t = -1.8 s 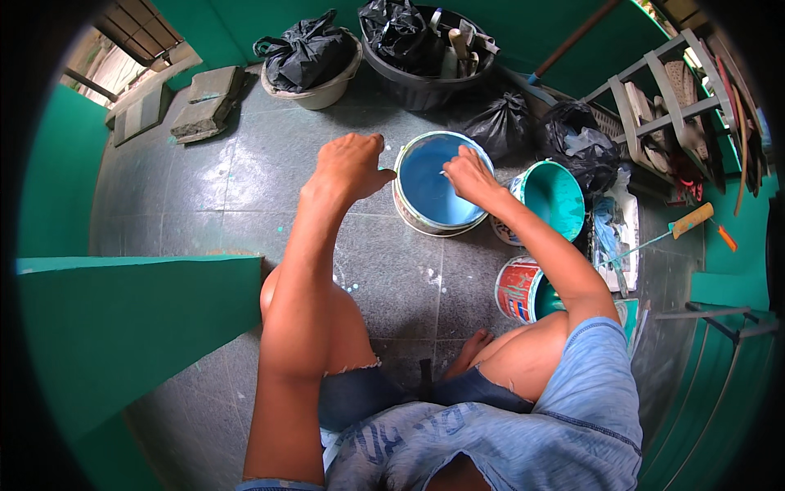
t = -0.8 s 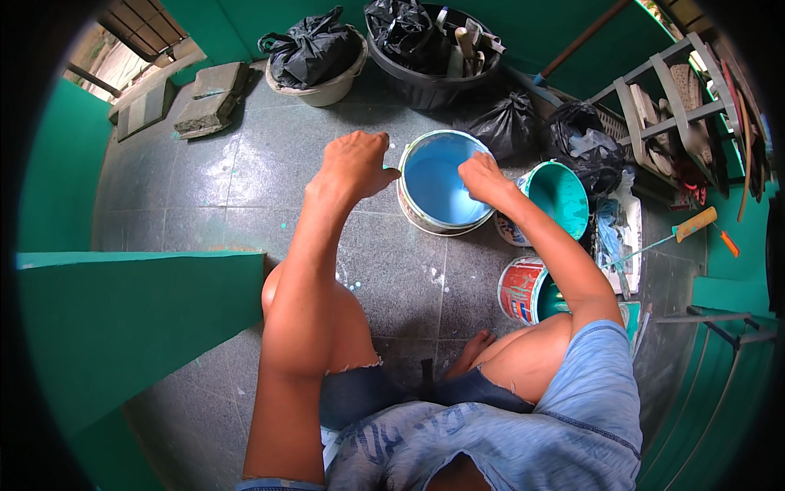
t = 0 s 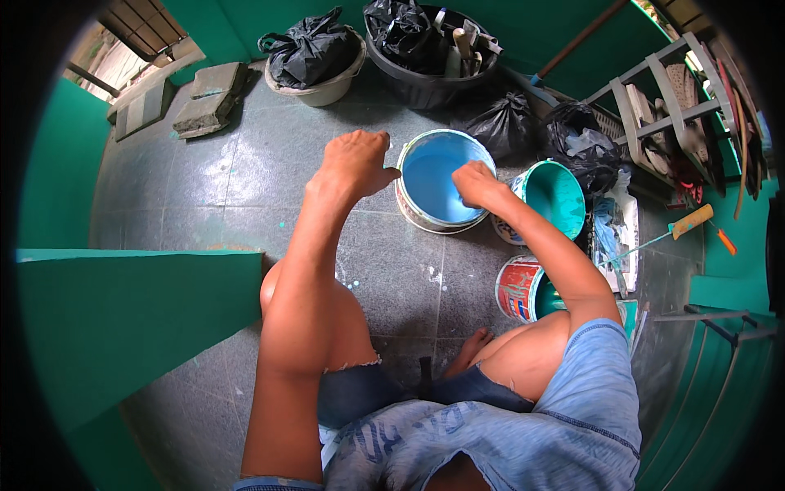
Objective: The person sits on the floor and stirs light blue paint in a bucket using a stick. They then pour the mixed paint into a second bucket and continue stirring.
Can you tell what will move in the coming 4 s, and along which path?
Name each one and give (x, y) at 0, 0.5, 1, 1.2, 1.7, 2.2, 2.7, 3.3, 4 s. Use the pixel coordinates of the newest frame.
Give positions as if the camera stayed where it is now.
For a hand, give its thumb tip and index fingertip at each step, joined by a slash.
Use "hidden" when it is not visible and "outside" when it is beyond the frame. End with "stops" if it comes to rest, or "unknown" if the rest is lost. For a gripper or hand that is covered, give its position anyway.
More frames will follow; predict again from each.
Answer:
flat paint stirring stick: (462, 196) (453, 173) (428, 180) (448, 165) (429, 179) (449, 200) hidden hidden hidden
right hand: (463, 189)/(465, 191) (464, 179)/(463, 179) (435, 177)/(436, 179) (462, 172)/(461, 170) (438, 177)/(441, 179) (455, 199)/(456, 198) (463, 178)/(463, 177) (458, 174)/(460, 176) (458, 184)/(458, 184)

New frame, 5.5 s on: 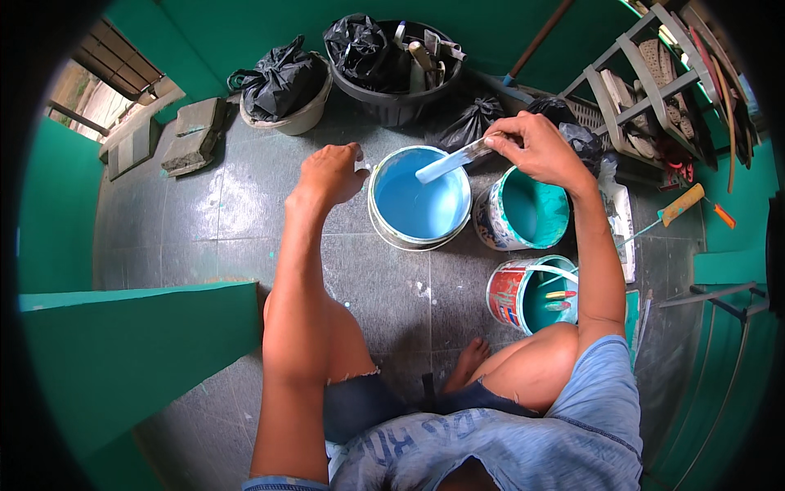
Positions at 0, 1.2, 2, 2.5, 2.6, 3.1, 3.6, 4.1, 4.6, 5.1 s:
flat paint stirring stick: (454, 160) (442, 164) (433, 180) (421, 177) (423, 173) (416, 171) (421, 154) (429, 154) stops
white bucket with green interior: (524, 209) (524, 209) (524, 209) (524, 209) (524, 209) (523, 207) (517, 188) (523, 178) (500, 172) (492, 170)
left hand: (363, 172)/(355, 157) (386, 166)/(381, 146) (433, 174)/(436, 162) (422, 168)/(421, 159) (421, 163)/(419, 154) (414, 156)/(412, 144) (414, 159)/(413, 151) (415, 158)/(419, 151) stops
right hand: (491, 141)/(492, 139) (472, 149)/(472, 143) (442, 176)/(443, 166) (532, 161)/(540, 151) (556, 186)/(570, 181) (554, 203)/(560, 210) (558, 180)/(568, 186) (569, 164)/(583, 169) (550, 144)/(566, 146) (538, 139)/(555, 139)

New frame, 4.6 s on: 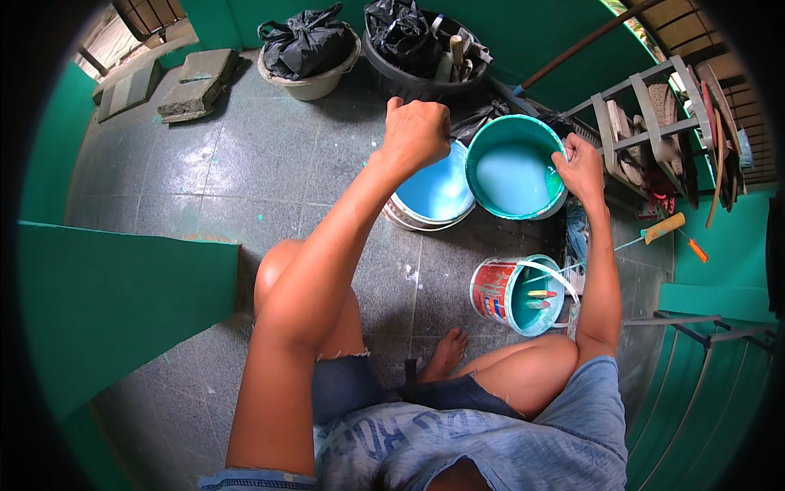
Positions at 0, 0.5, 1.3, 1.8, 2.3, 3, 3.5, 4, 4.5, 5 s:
flat paint stirring stick: (451, 139) (456, 141) (457, 141) (457, 141) (457, 141) (455, 142) (450, 146) (455, 154) (451, 170) (447, 172)
white bucket with green interior: (516, 168) (512, 165) (511, 164) (511, 164) (509, 164) (514, 165) (519, 192) (521, 213) stops
left hand: (435, 140)/(440, 138) (438, 143)/(441, 138) (440, 145)/(444, 141) (438, 144)/(444, 142) (439, 145)/(445, 143) (438, 146)/(442, 142) (442, 148)/(443, 142) (447, 155)/(447, 148) (446, 166)/(446, 156) (438, 167)/(444, 159)

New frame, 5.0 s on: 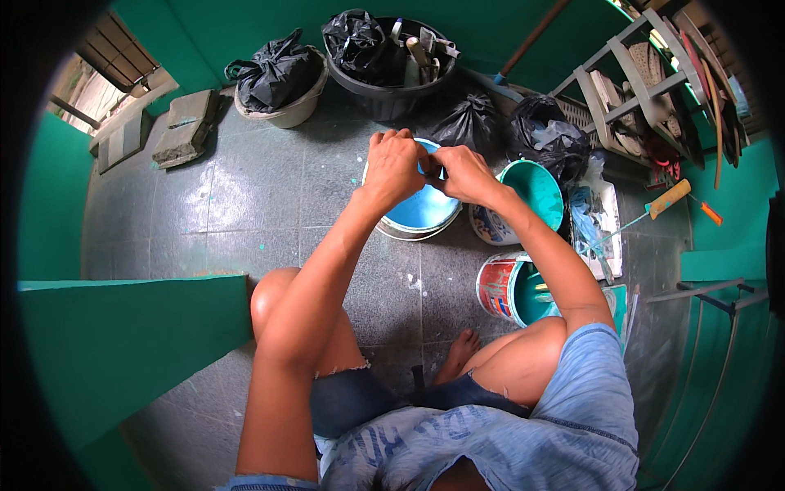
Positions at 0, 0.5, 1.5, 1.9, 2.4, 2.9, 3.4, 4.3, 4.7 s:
flat paint stirring stick: (428, 178) (432, 198) (426, 181) (424, 175) (425, 187) hidden hidden (425, 212) (405, 180)
left hand: (417, 175)/(422, 166) (383, 146)/(381, 129) (381, 140)/(373, 128) (382, 139)/(374, 127) (378, 139)/(369, 128) stops
right hand: (435, 178)/(434, 169) (437, 192)/(439, 193) (439, 192)/(439, 190) (431, 180)/(432, 182) (431, 187)/(431, 190) (438, 190)/(438, 190) (433, 192)/(434, 194) (436, 206)/(436, 206) (408, 181)/(411, 184)

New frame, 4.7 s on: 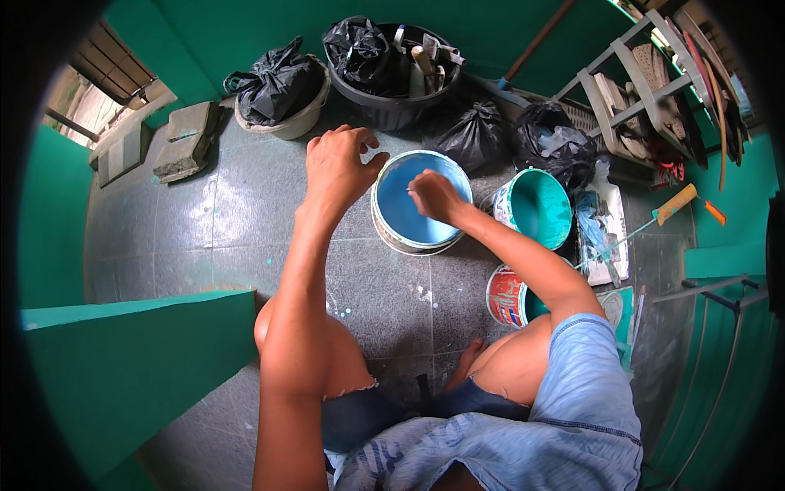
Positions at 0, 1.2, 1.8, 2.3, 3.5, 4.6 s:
flat paint stirring stick: (412, 193) (433, 221) (414, 212) (411, 218) (398, 214) (413, 225)
right hand: (415, 193)/(418, 197) (433, 215)/(433, 214) (426, 211)/(428, 210) (423, 219)/(422, 217) (408, 216)/(409, 213) (423, 218)/(424, 219)

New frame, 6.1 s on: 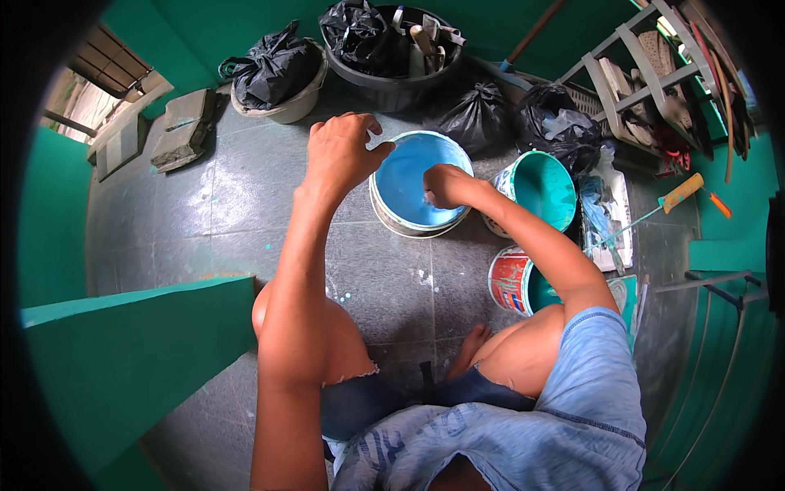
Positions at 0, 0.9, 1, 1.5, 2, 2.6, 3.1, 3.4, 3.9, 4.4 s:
flat paint stirring stick: (428, 198) hidden hidden hidden hidden hidden hidden (421, 213) (426, 171) (430, 212)
right hand: (434, 190)/(432, 192) (441, 176)/(442, 177) (440, 192)/(442, 194) (443, 187)/(444, 189) (438, 187)/(440, 188) (435, 199)/(434, 200) (440, 183)/(441, 185) (426, 210)/(431, 209) (432, 166)/(431, 169) (434, 208)/(438, 208)

